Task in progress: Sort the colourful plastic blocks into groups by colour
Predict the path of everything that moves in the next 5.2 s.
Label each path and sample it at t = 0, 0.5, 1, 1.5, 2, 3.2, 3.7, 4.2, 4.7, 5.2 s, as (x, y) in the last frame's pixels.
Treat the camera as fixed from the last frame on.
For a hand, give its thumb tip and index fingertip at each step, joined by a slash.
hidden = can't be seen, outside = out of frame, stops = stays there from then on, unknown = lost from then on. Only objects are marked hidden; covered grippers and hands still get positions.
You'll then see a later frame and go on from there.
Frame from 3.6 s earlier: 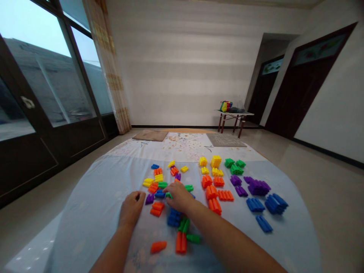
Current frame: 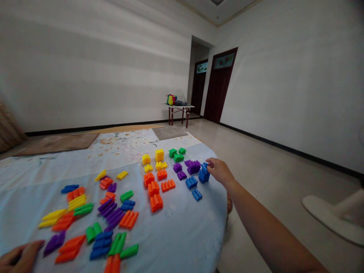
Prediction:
blue ridged block: (102, 245) (102, 245) (102, 245) (100, 250) (108, 229) (155, 205) (190, 182) stops
orange single-tube block: outside outside outside outside outside outside outside outside outside (87, 266)
orange two-tube block: (113, 265) (113, 265) (113, 265) (113, 265) (113, 265) (113, 265) (113, 265) (113, 265) outside (110, 268)
right hand: (209, 167)/(205, 162) (208, 168)/(204, 165) (191, 173)/(187, 170) (103, 262)/(102, 243) (113, 229)/(100, 223) (162, 212)/(146, 198) (197, 181)/(184, 178) (192, 184)/(179, 177) outside (94, 266)/(96, 260)

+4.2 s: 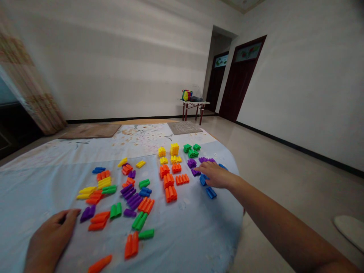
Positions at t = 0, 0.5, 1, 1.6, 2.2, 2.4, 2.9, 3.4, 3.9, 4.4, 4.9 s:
orange three-tube block: (146, 205) (146, 205) (146, 205) (148, 198) (135, 201) (130, 203) (123, 213) (134, 208) (136, 204) (134, 198) (178, 166)
orange single-tube block: (100, 264) (100, 264) (113, 235) (107, 239) stops
orange two-tube block: (131, 245) (129, 252) (131, 242) (134, 231) stops
left hand: (78, 209)/(78, 214) (77, 211)/(79, 215) (76, 212)/(78, 216) (79, 211)/(83, 215) (81, 212)/(84, 212) (80, 212)/(84, 213) (81, 215)/(84, 219) (76, 205)/(79, 205) (79, 205)/(82, 208) stops
right hand: (207, 180)/(193, 172) outside/(112, 243) (118, 237)/(120, 232) (155, 199)/(150, 198) (141, 205)/(133, 198) (136, 208)/(127, 198) (129, 219)/(122, 205) (140, 211)/(132, 198) (132, 212)/(136, 197) (132, 210)/(136, 189) (177, 166)/(181, 160)

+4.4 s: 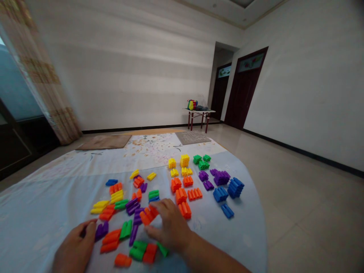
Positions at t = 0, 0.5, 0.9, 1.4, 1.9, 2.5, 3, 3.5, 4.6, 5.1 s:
orange three-tube block: (148, 215) (190, 179) stops
purple three-tube block: (133, 206) (133, 206) (133, 206) (133, 206) (133, 206) (133, 206) (133, 206) (131, 222) (189, 175) (203, 173)
orange two-tube block: (150, 253) (150, 253) (150, 253) (150, 253) (137, 234) (138, 231) stops
green two-tube block: (138, 250) (138, 250) (138, 250) (138, 250) (121, 244) (126, 240) stops
right hand: (147, 229)/(150, 204) (189, 179)/(192, 173) (186, 180)/(191, 173) (151, 264)/(151, 233) (143, 243)/(140, 228) (145, 231)/(148, 218) (140, 215)/(136, 208) (139, 219)/(130, 218) (194, 181)/(186, 171) (209, 175)/(200, 169)

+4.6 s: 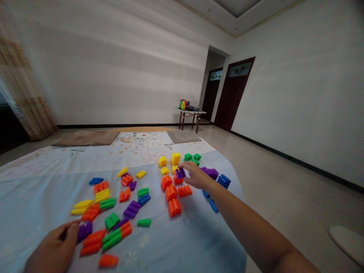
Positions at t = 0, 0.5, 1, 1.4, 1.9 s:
purple three-tube block: (180, 173) (193, 171) (191, 170) stops
right hand: (185, 179)/(177, 168) (199, 173)/(191, 167) (195, 167)/(185, 160) (190, 160)/(185, 156) (190, 171)/(191, 169)

